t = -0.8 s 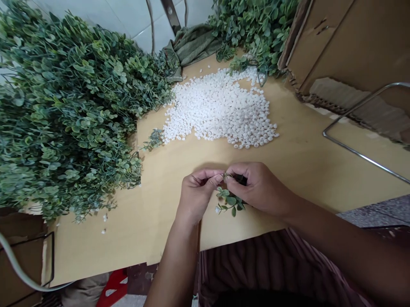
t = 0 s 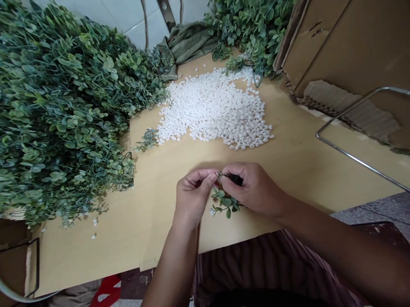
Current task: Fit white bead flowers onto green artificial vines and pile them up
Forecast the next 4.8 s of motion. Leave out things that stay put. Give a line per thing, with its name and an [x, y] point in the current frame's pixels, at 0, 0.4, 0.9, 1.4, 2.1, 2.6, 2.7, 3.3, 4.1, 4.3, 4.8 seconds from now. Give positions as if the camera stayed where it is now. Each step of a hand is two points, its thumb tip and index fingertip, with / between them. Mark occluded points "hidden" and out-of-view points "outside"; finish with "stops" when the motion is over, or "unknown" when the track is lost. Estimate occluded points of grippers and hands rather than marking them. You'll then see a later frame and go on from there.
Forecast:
green artificial vine: [226, 199] [226, 199] [234, 199] [253, 228] [231, 194] [229, 192] [228, 193] [227, 195] [228, 197] stops
white bead flower: [217, 175] [217, 174] [220, 164] hidden hidden hidden hidden hidden hidden hidden hidden
white bead flower: hidden hidden hidden hidden hidden hidden [197, 144] [210, 179] [211, 178] [214, 178] [217, 179]
left hand: [219, 175]/[218, 173] [219, 172]/[219, 171] [226, 196]/[222, 186] [226, 195]/[218, 190] [202, 157]/[200, 149] [193, 141]/[197, 140] [196, 146]/[197, 144] [214, 181]/[209, 175] [218, 180]/[211, 174] [220, 180]/[215, 172] [222, 179]/[218, 173]
right hand: [223, 179]/[226, 190] [222, 177]/[227, 188] [222, 167]/[223, 176] [294, 186]/[262, 202] [227, 178]/[224, 183] [226, 179]/[224, 178] [225, 179]/[223, 178] [225, 180]/[224, 185] [226, 180]/[226, 185] [226, 181]/[224, 185] [227, 181]/[227, 187]

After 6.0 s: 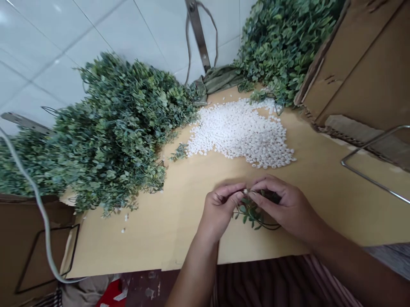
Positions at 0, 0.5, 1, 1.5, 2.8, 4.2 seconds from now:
green artificial vine: [180, 152] [175, 149] [209, 164] [251, 186] [253, 191] [252, 209]
white bead flower: hidden hidden hidden hidden [221, 153] [242, 190]
left hand: [244, 193]/[244, 186] [176, 158]/[173, 151] [199, 170]/[201, 167] [245, 193]/[243, 188] [222, 154]/[222, 154] [248, 193]/[243, 188]

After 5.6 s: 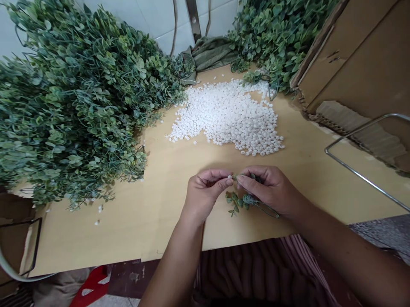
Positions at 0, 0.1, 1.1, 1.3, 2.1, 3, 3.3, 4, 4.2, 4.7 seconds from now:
green artificial vine: [243, 199] [243, 199] [243, 198] [243, 190] [248, 205] [249, 200] [247, 190] [241, 193] [240, 193] [240, 197]
white bead flower: [230, 177] [231, 177] [232, 174] [235, 164] hidden hidden hidden hidden hidden hidden
white bead flower: hidden hidden hidden hidden hidden hidden hidden hidden [206, 152] [228, 175]
left hand: [239, 181]/[232, 176] [241, 181]/[232, 177] [236, 180]/[229, 172] [224, 195]/[219, 184] [230, 195]/[236, 196] [222, 192]/[226, 191] [222, 186]/[221, 188] [194, 145]/[198, 145] [208, 153]/[207, 153] [233, 175]/[229, 172]
right hand: [238, 178]/[244, 192] [238, 178]/[244, 192] [234, 176]/[240, 190] [237, 168]/[240, 179] [235, 189]/[232, 188] [246, 184]/[249, 185] [255, 174]/[254, 173] [238, 179]/[233, 177] [238, 177]/[231, 176] [236, 182]/[232, 185]

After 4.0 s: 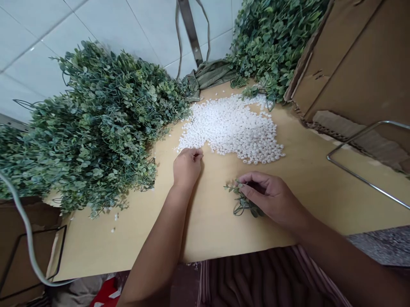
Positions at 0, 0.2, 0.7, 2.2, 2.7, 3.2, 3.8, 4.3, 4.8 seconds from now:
green artificial vine: [244, 200] [243, 200] [243, 205] [242, 209] stops
white bead flower: hidden [210, 162] [230, 183] [231, 186] [232, 186] [231, 185] [232, 187] stops
left hand: [199, 156]/[203, 155] [212, 164]/[211, 164] [235, 184]/[231, 180] [234, 187]/[232, 183] [235, 187]/[233, 184] [235, 186]/[233, 183] [236, 187]/[235, 185] stops
right hand: [240, 187]/[236, 186] [240, 185]/[234, 185] [239, 190]/[236, 193] [240, 192]/[241, 200] [241, 192]/[241, 199] [241, 192]/[240, 199] [240, 192]/[239, 199] [238, 189]/[237, 198] [240, 189]/[240, 199]

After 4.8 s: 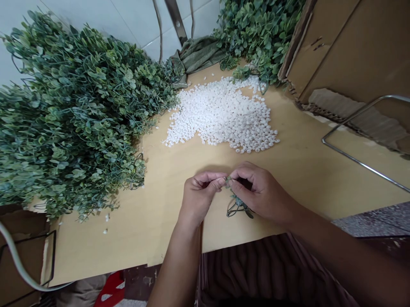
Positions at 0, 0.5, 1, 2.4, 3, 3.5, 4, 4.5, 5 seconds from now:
green artificial vine: [238, 202] [239, 201] [239, 201] [237, 185] [237, 191] [236, 193] [238, 192] [238, 188] [240, 189]
left hand: [229, 179]/[228, 178] [231, 177]/[228, 177] [232, 177]/[229, 176] [234, 177]/[231, 174] [231, 173]/[228, 178] [224, 168]/[225, 172] [229, 168]/[226, 173] [183, 143]/[185, 140] [190, 142]/[190, 145]
right hand: [232, 181]/[233, 190] [233, 179]/[233, 189] [233, 178]/[235, 187] [230, 176]/[228, 170] [233, 179]/[228, 174] [233, 178]/[226, 179] [232, 180]/[229, 181] stops

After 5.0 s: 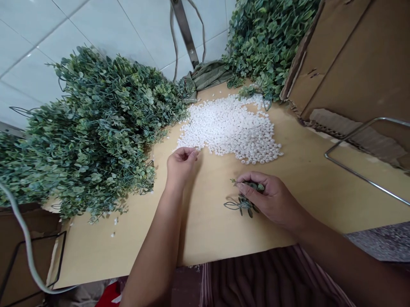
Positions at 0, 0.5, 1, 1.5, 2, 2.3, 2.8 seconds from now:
green artificial vine: [245, 198] [249, 203] [251, 204] [253, 205] stops
white bead flower: [198, 150] [228, 186] [227, 187] [229, 187] stops
left hand: [199, 152]/[199, 155] [231, 186]/[230, 181] [232, 188]/[226, 183] [234, 189]/[228, 183] [236, 190]/[230, 184] stops
right hand: [238, 185]/[236, 188] [238, 189]/[234, 190] [236, 189]/[232, 194] [236, 190]/[234, 195] [237, 190]/[238, 197] [237, 191]/[239, 198] [237, 191]/[242, 198]

